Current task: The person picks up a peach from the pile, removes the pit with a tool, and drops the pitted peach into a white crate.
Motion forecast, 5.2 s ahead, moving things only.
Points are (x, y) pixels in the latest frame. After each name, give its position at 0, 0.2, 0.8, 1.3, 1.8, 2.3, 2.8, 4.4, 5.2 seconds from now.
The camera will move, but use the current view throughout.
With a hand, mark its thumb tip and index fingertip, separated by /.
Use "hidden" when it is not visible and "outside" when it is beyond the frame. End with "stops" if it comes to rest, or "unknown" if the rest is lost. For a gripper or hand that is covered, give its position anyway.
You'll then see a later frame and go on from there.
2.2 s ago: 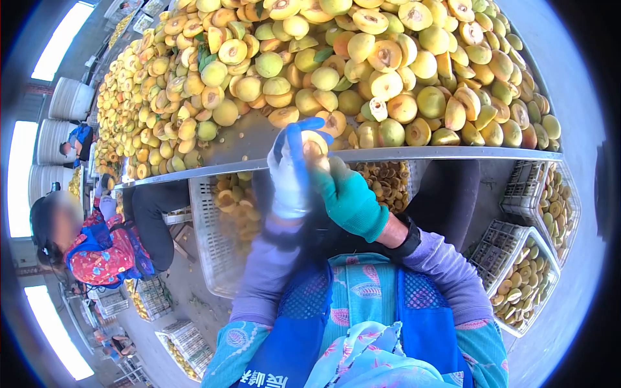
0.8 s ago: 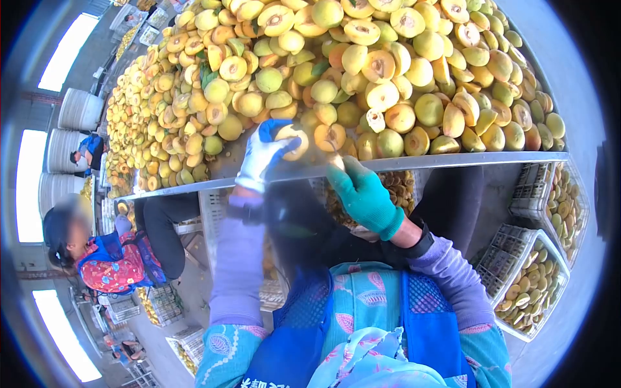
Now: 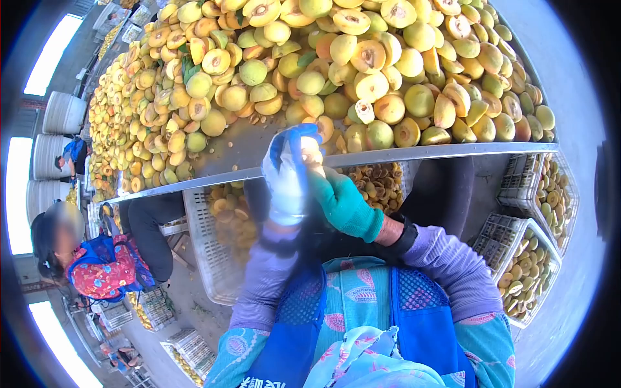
wooden-handled pitting tool: (318, 171) (320, 172) (325, 195) (321, 191) (343, 202) (341, 170) (322, 175) (333, 201) (324, 157)
orange-yellow peach half: (323, 127) (323, 127) (323, 127) (323, 127) (323, 127) (297, 140) (305, 162) hidden hidden
yellow peach half: (299, 113) (299, 113) (299, 113) (299, 113) (299, 113) (299, 113) (299, 113) (299, 113) (320, 137)
left hand: (292, 134)/(310, 129) (295, 130)/(313, 127) (310, 124)/(334, 139) (305, 123)/(331, 129) (233, 177)/(227, 178) (304, 133)/(293, 123) (313, 151)/(304, 133) (224, 190)/(217, 188) (306, 130)/(315, 128)
right hand: (311, 173)/(312, 181) (315, 168)/(313, 198) (321, 165)/(313, 194) (322, 167)/(316, 200) (337, 179)/(332, 209) (332, 180)/(332, 175) (318, 181)/(320, 180) (329, 176)/(329, 210) (320, 165)/(325, 166)

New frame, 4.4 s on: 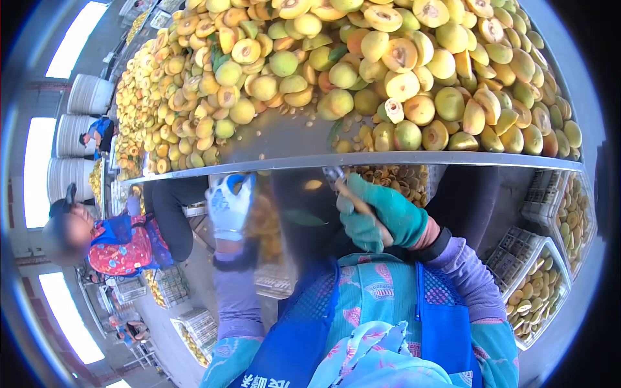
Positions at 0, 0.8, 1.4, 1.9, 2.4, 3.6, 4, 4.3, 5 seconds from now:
wooden-handled pitting tool: (355, 201) (350, 155) (346, 167) (352, 202) (355, 175) (332, 163) (335, 158) (340, 161) (333, 173)
yellow peach half: (337, 103) (338, 136) (347, 142) hidden hidden hidden hidden hidden hidden
yellow peach half: hidden hidden hidden hidden hidden (324, 146) (331, 139) (339, 143) (320, 161)
green-skinned peach half: (294, 83) (294, 83) (294, 83) (294, 83) (293, 78) (301, 98) stops
left hand: (249, 178)/(242, 176) (333, 127)/(343, 125) (353, 139)/(355, 123) (254, 165)/(245, 158) (290, 124)/(292, 97) (321, 139)/(319, 128) (320, 122)/(326, 119) (339, 132)/(337, 124) (293, 138)/(332, 133)
right hand: (353, 174)/(350, 209) (345, 163)/(351, 164) (337, 171)/(336, 175) (347, 179)/(342, 211) (351, 159)/(346, 187) (327, 166)/(320, 165) (327, 162)/(327, 167) (330, 164)/(327, 170) (327, 184)/(337, 176)

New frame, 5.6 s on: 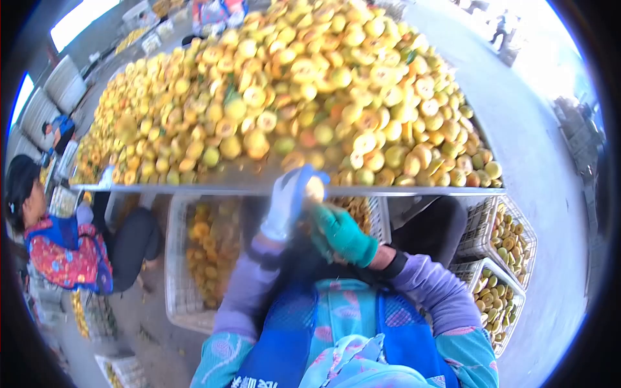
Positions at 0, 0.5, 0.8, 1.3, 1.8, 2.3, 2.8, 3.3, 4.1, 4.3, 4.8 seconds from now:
wooden-handled pitting tool: (318, 210) (340, 199) (335, 188) (300, 199) (320, 189) (311, 170) (310, 174) (312, 179) (322, 198) (323, 202) (314, 195)
yellow peach half: (313, 189) (335, 177) (342, 165) (285, 182) hidden hidden hidden hidden hidden hidden hidden
yellow peach half: (256, 144) (256, 144) (256, 144) (256, 144) (259, 139) (293, 164) (298, 169) (302, 174) (315, 179) (318, 182) (298, 184)
left hand: (311, 183)/(312, 177) (329, 159)/(334, 165) (343, 139)/(353, 158) (282, 171)/(286, 176) (268, 137)/(256, 123) (309, 164)/(305, 144) (292, 145)/(310, 156) (306, 172)/(302, 153) (322, 156)/(327, 172) (323, 154)/(329, 172) (290, 160)/(300, 168)
right hand: (315, 209)/(309, 231) (338, 188)/(321, 204) (340, 173)/(328, 196) (307, 184)/(309, 206) (321, 201)/(310, 202) (308, 173)/(311, 177) (307, 176)/(311, 181) (311, 177)/(306, 191) (319, 177)/(312, 196) (321, 182)/(316, 202) (313, 185)/(318, 199)

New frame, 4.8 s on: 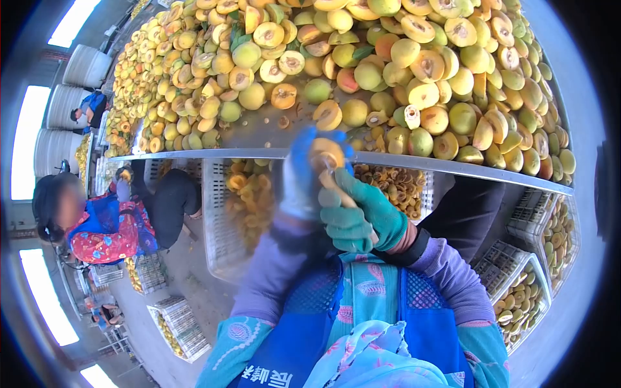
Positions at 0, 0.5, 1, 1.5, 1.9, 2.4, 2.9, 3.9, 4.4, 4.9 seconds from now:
wooden-handled pitting tool: (340, 192) (374, 152) (357, 153) (354, 163) (356, 156) (362, 183) (365, 159) (346, 187) (356, 142) (365, 133)
yellow peach half: (327, 115) (342, 120) (347, 138) (349, 145) (350, 139) (354, 141) (371, 137) (246, 183) hidden hidden
orange peach half: (283, 96) (283, 96) (283, 96) (283, 96) (283, 96) (283, 96) (283, 96) (283, 96) (303, 105) (343, 128)
left hand: (310, 131)/(329, 136) (347, 123)/(338, 107) (348, 123)/(357, 123) (352, 144)/(349, 120) (356, 141)/(345, 113) (355, 126)/(360, 126) (363, 109)/(374, 124) (253, 175)/(243, 172) (309, 100)/(296, 93) (341, 113)/(346, 107)
right hand: (342, 172)/(343, 202) (368, 165)/(365, 170) (355, 157)/(356, 159) (348, 167)/(348, 170) (350, 162)/(349, 163) (362, 152)/(350, 181) (365, 149)/(353, 175) (355, 166)/(345, 200) (354, 141)/(348, 160) (349, 137)/(361, 138)

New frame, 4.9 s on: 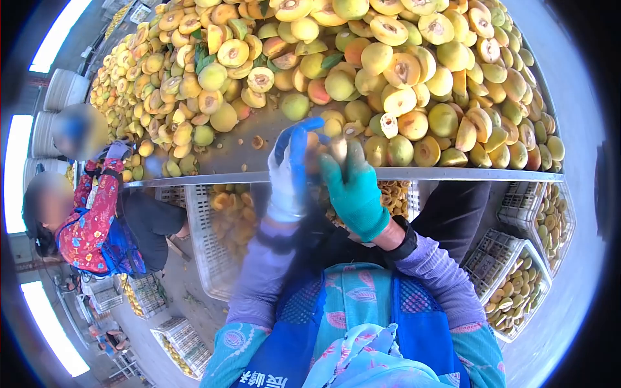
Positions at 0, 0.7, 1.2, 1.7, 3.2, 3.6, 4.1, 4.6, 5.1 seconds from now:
wooden-handled pitting tool: (339, 152) (332, 162) (332, 168) (341, 201) (330, 161) (326, 172) (338, 173) (343, 199) (343, 197)
orange peach half: (314, 150) (321, 149) (329, 148) (333, 153) hidden hidden hidden hidden hidden
green-skinned peach half: (295, 106) (295, 106) (295, 106) (295, 106) (313, 149) (319, 156) (334, 158) (337, 153) (342, 155)
left hand: (310, 137)/(317, 126) (320, 139)/(322, 129) (331, 140)/(332, 130) (329, 134)/(345, 137) (317, 143)/(319, 124) (327, 156)/(322, 134) (342, 158)/(346, 141) (341, 128)/(354, 142) (343, 133)/(354, 143)
right hand: (322, 160)/(335, 158) (328, 168)/(329, 166) (326, 170)/(320, 190) (346, 165)/(331, 196) (327, 169)/(329, 175) (322, 175)/(313, 178) (335, 175)/(322, 192) (344, 162)/(328, 192) (338, 167)/(329, 199)

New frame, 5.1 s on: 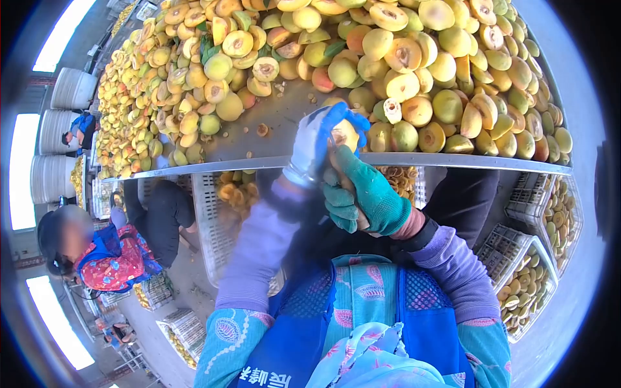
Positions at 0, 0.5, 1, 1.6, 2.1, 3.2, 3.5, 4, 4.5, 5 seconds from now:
wooden-handled pitting tool: (344, 179) (332, 207) (332, 163) (316, 155) (318, 160) (339, 145) (340, 148) (340, 149) (334, 157) (341, 153)
large yellow peach half: (229, 106) (229, 106) (256, 123) (297, 143) (311, 144) (318, 125) (324, 129) (325, 137) (334, 133) (353, 133)
left hand: (342, 114)/(355, 126) (238, 117)/(215, 125) (268, 136)/(255, 114) (298, 137)/(304, 122) (314, 146)/(305, 120) (295, 116)/(310, 104) (302, 122)/(314, 108) (317, 124)/(323, 115) (320, 117)/(335, 107) (355, 127)/(353, 108)
right hand: (339, 149)/(330, 181) (329, 182)/(330, 215) (332, 166)/(324, 187) (309, 161)/(318, 162) (312, 164)/(307, 164) (334, 149)/(342, 154) (336, 152)/(338, 159) (336, 153)/(330, 161) (338, 147)/(325, 178) (347, 143)/(341, 179)

